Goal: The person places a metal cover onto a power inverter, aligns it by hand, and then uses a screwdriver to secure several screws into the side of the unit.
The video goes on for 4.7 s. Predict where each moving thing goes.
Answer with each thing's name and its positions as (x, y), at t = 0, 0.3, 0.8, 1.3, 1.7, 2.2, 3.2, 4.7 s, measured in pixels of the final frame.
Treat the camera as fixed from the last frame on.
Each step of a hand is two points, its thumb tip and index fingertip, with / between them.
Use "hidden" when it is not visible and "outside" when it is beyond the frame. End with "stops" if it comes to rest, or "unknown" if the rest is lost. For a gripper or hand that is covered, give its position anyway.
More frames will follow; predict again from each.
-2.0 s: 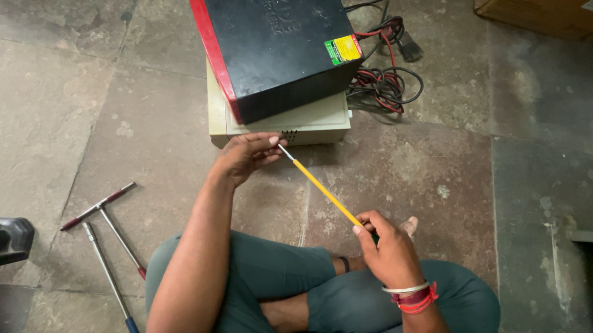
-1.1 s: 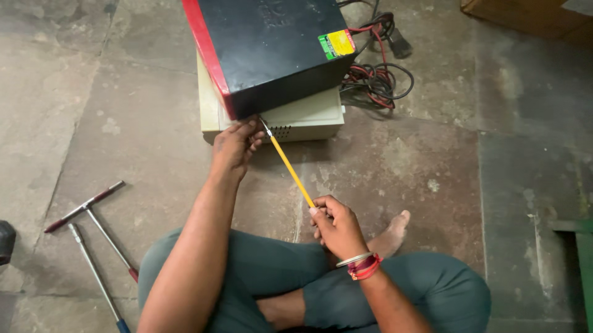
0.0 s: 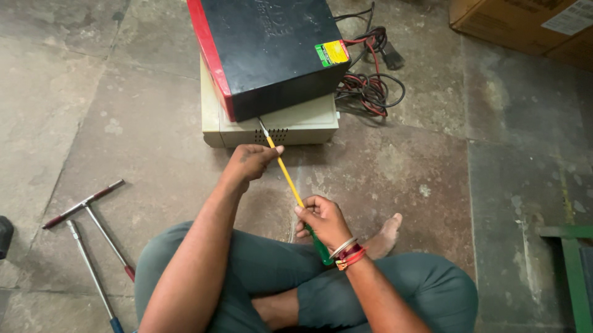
yellow screwdriver with green handle: (294, 190) (294, 190) (293, 189) (295, 189) (294, 186) (297, 191) (341, 184) (367, 175)
left hand: (280, 150)/(276, 163) (284, 152)/(275, 164) (286, 154)/(277, 164) (287, 155)/(273, 166) (287, 147)/(287, 162) (287, 148)/(283, 164) (271, 143)/(284, 138) (318, 99)/(327, 109)
right hand: (299, 207)/(296, 210) (299, 208)/(295, 212) (300, 208)/(294, 212) (303, 208)/(295, 210) (307, 207)/(298, 205) (315, 219)/(309, 213) (362, 217)/(352, 210) (386, 204)/(382, 196)

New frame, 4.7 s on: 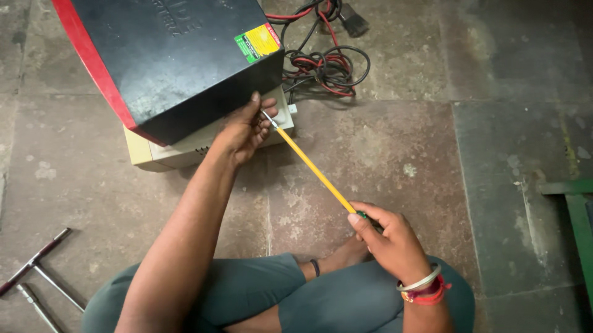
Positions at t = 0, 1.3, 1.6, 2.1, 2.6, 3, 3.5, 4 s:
yellow screwdriver with green handle: (327, 183) (315, 171) (314, 168) (319, 170) (347, 168) (345, 172) (337, 180) (335, 181)
left hand: (256, 97)/(272, 104) (299, 147)/(306, 155) (306, 148)/(308, 156) (293, 137)/(298, 145) (271, 114)/(263, 106) (271, 105)/(266, 101) (254, 103)/(254, 105) (254, 104)/(254, 106)
right hand: (352, 219)/(349, 204) (334, 201)/(335, 205) (337, 202)/(336, 206) (342, 199)/(337, 210) (373, 212)/(368, 199) (366, 211)/(363, 198) (360, 214)/(358, 198) (358, 215)/(357, 198)

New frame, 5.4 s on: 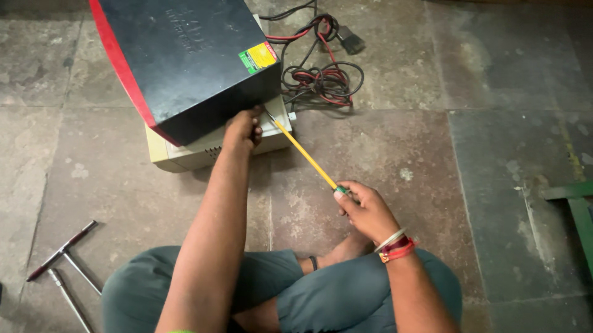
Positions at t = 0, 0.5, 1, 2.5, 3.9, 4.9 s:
left hand: (259, 107)/(254, 115) (259, 106)/(256, 113) (291, 149)/(301, 156) (305, 145)/(314, 158) (302, 142)/(313, 146) (298, 136)/(309, 145)
right hand: (336, 196)/(334, 187) (337, 195)/(336, 184) (329, 192)/(316, 198) (319, 205)/(331, 193) (340, 184)/(340, 187) (338, 185)/(333, 196)

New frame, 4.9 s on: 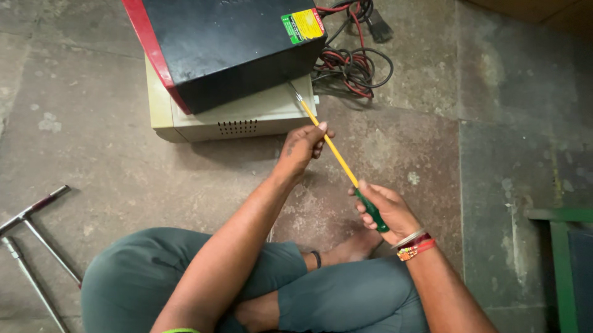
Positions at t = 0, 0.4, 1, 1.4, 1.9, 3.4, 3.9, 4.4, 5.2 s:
left hand: (325, 126)/(332, 137) (329, 130)/(335, 144) (323, 122)/(329, 141) (328, 129)/(336, 146) (329, 128)/(332, 146) (334, 134)/(332, 153) (327, 127)/(326, 149) (326, 124)/(328, 144) (317, 118)/(322, 134)
right hand: (363, 186)/(353, 196) (362, 192)/(355, 201) (364, 189)/(353, 184) (354, 191)/(345, 198) (352, 191)/(351, 189) (347, 191)/(346, 177) (353, 189)/(339, 194) (352, 184)/(347, 190) (348, 190)/(350, 173)

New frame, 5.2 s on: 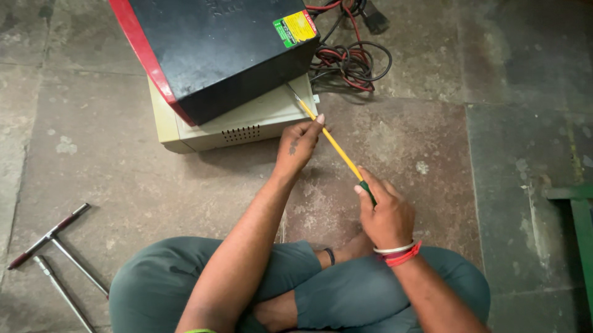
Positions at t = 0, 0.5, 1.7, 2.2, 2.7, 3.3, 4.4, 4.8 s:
yellow screwdriver with green handle: (339, 151) (335, 155) (335, 154) (331, 165) (324, 197) (313, 193) (304, 186) (304, 186)
black inverter with red front: (217, 42) (217, 42) (217, 42) (217, 21) (226, 33) (207, 39) (219, 5) (209, 2)
left hand: (320, 119)/(327, 134) (320, 116)/(325, 132) (312, 117)/(311, 126) (314, 16)/outside (306, 73)/(307, 51) (120, 117)/(135, 111) outside outside
right hand: (355, 188)/(357, 171) (359, 186)/(348, 182) (352, 181)/(339, 180) (344, 198)/(353, 197) (344, 218)/(346, 207) (336, 187)/(337, 182) (302, 25)/outside (291, 55)/(326, 7)

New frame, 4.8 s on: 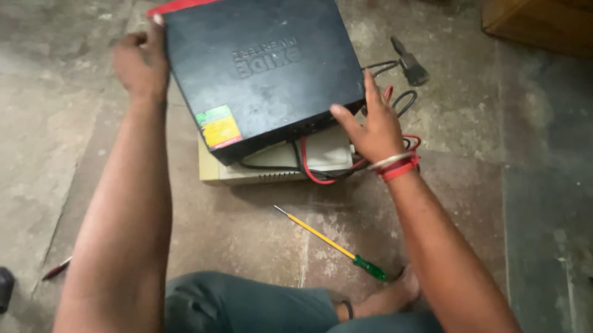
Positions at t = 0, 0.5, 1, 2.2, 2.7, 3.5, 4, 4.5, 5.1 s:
yellow screwdriver with green handle: (332, 243) (319, 239) (291, 263) (279, 267) (270, 271) (234, 296) (232, 295) (224, 304) (223, 302)
black inverter with red front: (261, 72) (252, 103) stops
left hand: (153, 26)/(150, 37) (228, 194)/(239, 185) (224, 180)/(234, 176) (214, 175)/(227, 175) (206, 173)/(222, 169) (203, 172)/(216, 168) stops
right hand: (332, 117)/(370, 74) (341, 250)/(340, 240) (318, 289)/(321, 275) (309, 289)/(309, 271) (293, 293)/(289, 283) (256, 310)/(246, 302) (257, 306)/(245, 302) (249, 305)/(239, 305) (249, 293)/(238, 299)

